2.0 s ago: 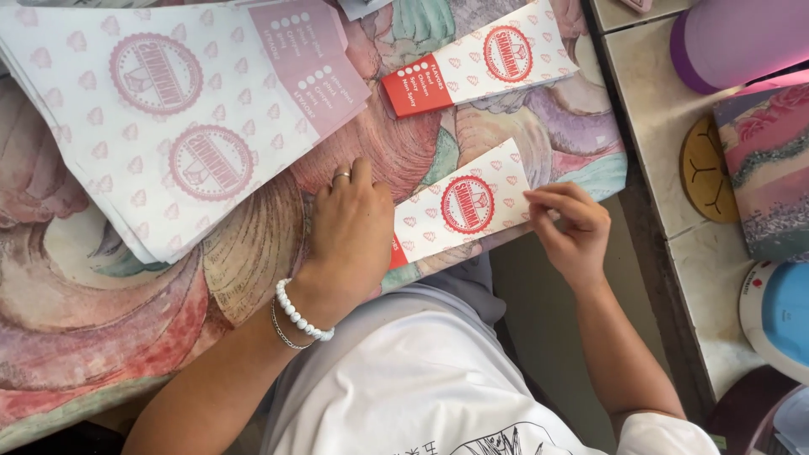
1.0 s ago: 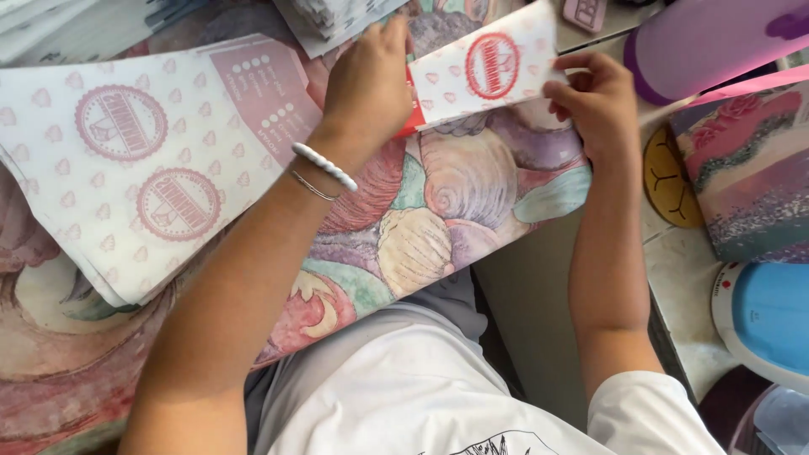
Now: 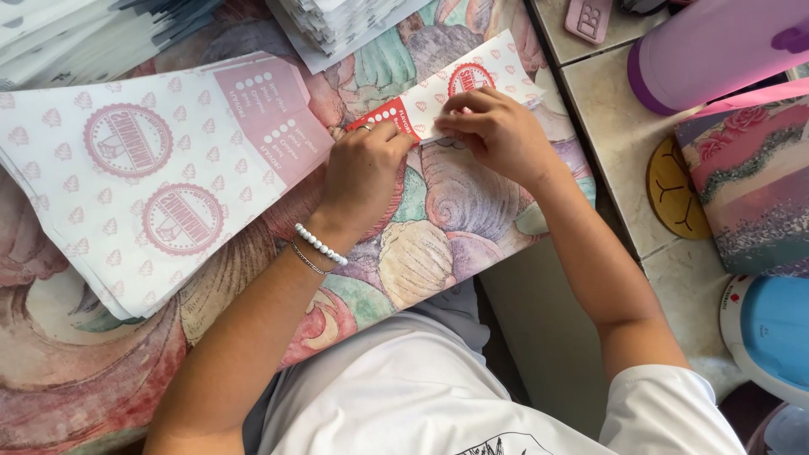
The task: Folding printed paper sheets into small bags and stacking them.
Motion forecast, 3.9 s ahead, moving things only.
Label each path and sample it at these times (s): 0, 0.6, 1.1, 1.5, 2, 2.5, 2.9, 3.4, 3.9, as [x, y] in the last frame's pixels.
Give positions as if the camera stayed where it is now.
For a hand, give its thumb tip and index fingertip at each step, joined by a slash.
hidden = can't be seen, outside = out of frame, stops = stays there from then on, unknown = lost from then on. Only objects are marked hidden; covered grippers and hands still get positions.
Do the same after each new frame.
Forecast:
left hand: [397, 148]/[408, 147] [394, 149]/[395, 156] [385, 135]/[386, 146] [373, 127]/[374, 146] [397, 175]/[403, 143] [400, 179]/[407, 140] [400, 181]/[406, 141] [397, 179]/[411, 141] [395, 153]/[386, 124]
right hand: [449, 130]/[439, 123] [441, 142]/[440, 137] [452, 140]/[446, 129] [450, 141]/[413, 84] [462, 125]/[448, 128] [480, 142]/[454, 127] [498, 128]/[472, 120] [496, 134]/[459, 125] [490, 111]/[490, 99]

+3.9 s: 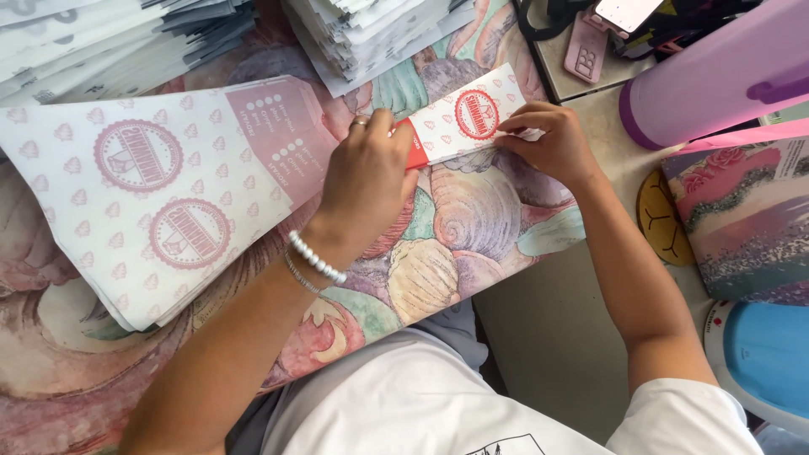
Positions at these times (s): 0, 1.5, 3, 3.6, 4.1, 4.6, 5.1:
red-printed paper sheets: [181, 186] [181, 186] [187, 192] [192, 191] [292, 273] [376, 239] [396, 248]
left hand: [408, 174]/[401, 148] [2, 323]/outside [159, 282]/[147, 276] [160, 297]/[17, 245] [234, 296]/[231, 277] [282, 285]/[289, 274] [304, 276]/[298, 259]
right hand: [495, 140]/[497, 128] [224, 262]/[188, 257] [196, 266]/[167, 233] [184, 225]/[150, 172] [293, 391]/[281, 386] [464, 227]/[485, 172] [481, 233]/[536, 170]

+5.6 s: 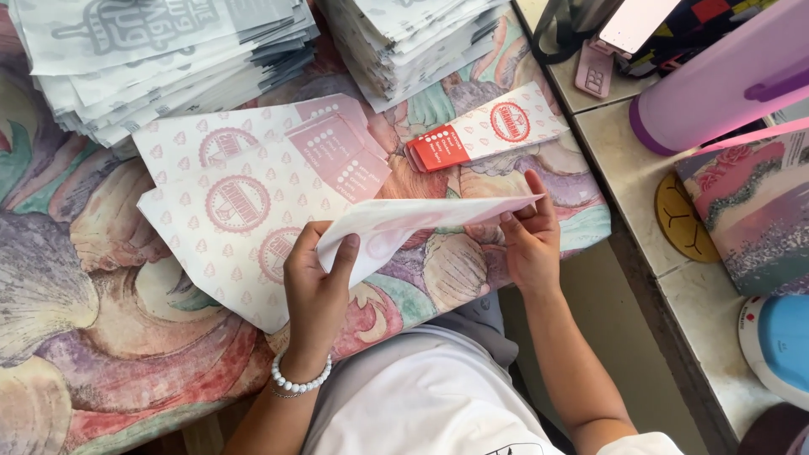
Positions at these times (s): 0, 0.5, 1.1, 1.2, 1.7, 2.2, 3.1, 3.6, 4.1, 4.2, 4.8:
red-printed paper sheets: [423, 219] [425, 211] [420, 216] [425, 218] [426, 203] [425, 196] [439, 227] [434, 229] stops
smartphone with lit screen: [636, 20] [636, 20] [636, 20] [636, 20] [636, 20] [636, 20] outside outside outside outside outside
left hand: [354, 237]/[351, 233] [354, 229]/[350, 226] [353, 226]/[340, 211] [349, 222]/[342, 210] [357, 226]/[354, 219] [357, 224]/[349, 210] [357, 242]/[365, 239] [356, 241]/[372, 231] [356, 242]/[373, 225] stops
right hand: [504, 216]/[532, 174] [500, 219]/[517, 199] [492, 215]/[514, 176] [492, 211]/[513, 174] [492, 206]/[515, 166] [488, 208]/[508, 171] [606, 24]/[651, 27] outside outside outside outside

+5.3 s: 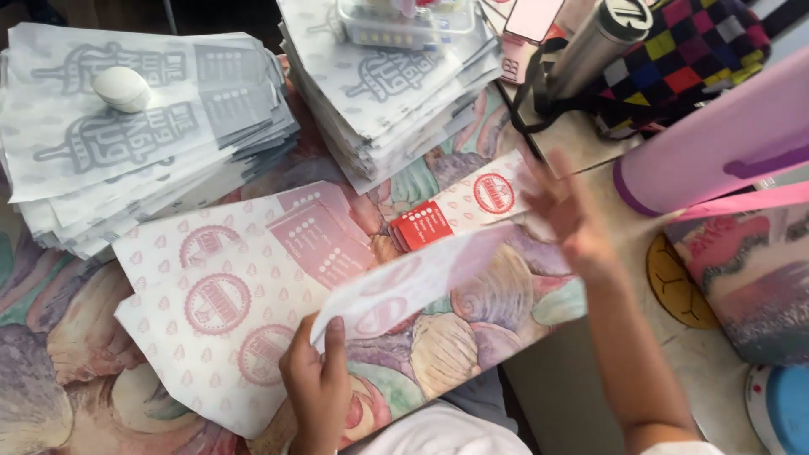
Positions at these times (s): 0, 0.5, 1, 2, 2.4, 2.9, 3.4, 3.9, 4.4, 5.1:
red-printed paper sheets: [411, 278] [420, 282] [427, 292] [438, 364] [438, 360] [452, 337] [451, 342] stops
left hand: [335, 323]/[338, 319] [351, 325]/[351, 310] [348, 325]/[350, 320] [352, 396]/[309, 347] [375, 305]/[377, 300] [388, 275]/[392, 283] [365, 284]/[372, 286] [374, 293]/[374, 306] [387, 312]/[392, 300] [380, 342]/[394, 303]
right hand: [570, 244]/[552, 151] [491, 264]/[493, 240] [513, 266]/[525, 216] [444, 295]/[455, 293] [424, 303]/[434, 298] [440, 274]/[442, 274] [450, 284]/[442, 281] [449, 292]/[432, 291] [452, 293]/[420, 294] [441, 301]/[419, 293]

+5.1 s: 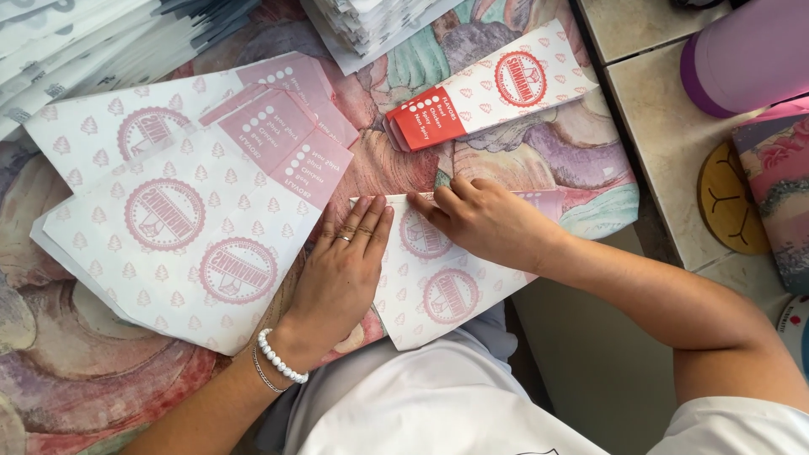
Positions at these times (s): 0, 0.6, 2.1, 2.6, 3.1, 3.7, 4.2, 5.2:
left hand: [374, 254]/[390, 210] [373, 248]/[378, 203] [421, 238]/[436, 190] [414, 206]/[424, 184] [382, 198]/[391, 202] [381, 197]/[391, 196] [382, 195]/[392, 191] [391, 179]/[403, 176]
right hand: [446, 210]/[420, 199] [449, 210]/[412, 196] [539, 193]/[509, 194] [536, 177]/[520, 177] [540, 178]/[518, 174] [535, 182]/[529, 183] [532, 179]/[526, 179] [526, 180]/[517, 166]

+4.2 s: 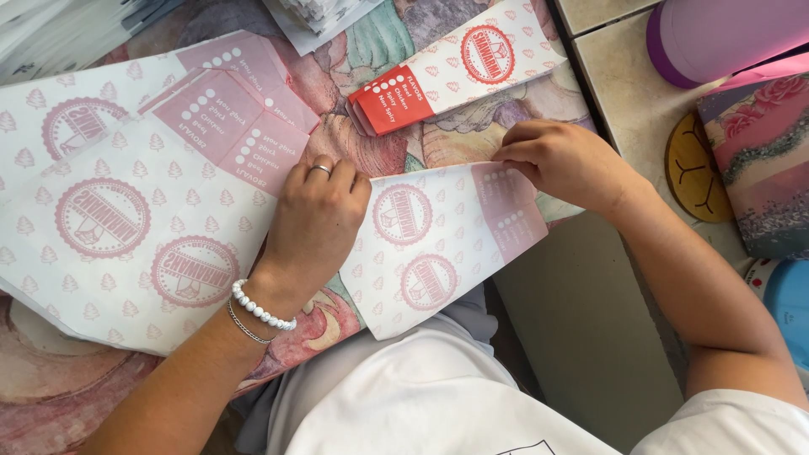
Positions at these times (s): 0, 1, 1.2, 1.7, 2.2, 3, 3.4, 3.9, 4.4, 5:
left hand: [349, 184]/[359, 179] [357, 167]/[370, 163] [356, 169]/[369, 167] [357, 170]/[366, 170] [358, 191]/[391, 169] [385, 202]/[419, 160] [401, 204]/[412, 167] [411, 204]/[439, 161] [410, 202]/[436, 163] [391, 212]/[385, 169]
right hand: [503, 160]/[498, 160] [498, 161]/[488, 147] [477, 158]/[466, 148] [476, 157]/[478, 155] [475, 166]/[478, 165] [476, 169]/[445, 165] [517, 150]/[498, 151] [505, 167]/[492, 165] [508, 172]/[476, 166] [500, 189]/[474, 161]

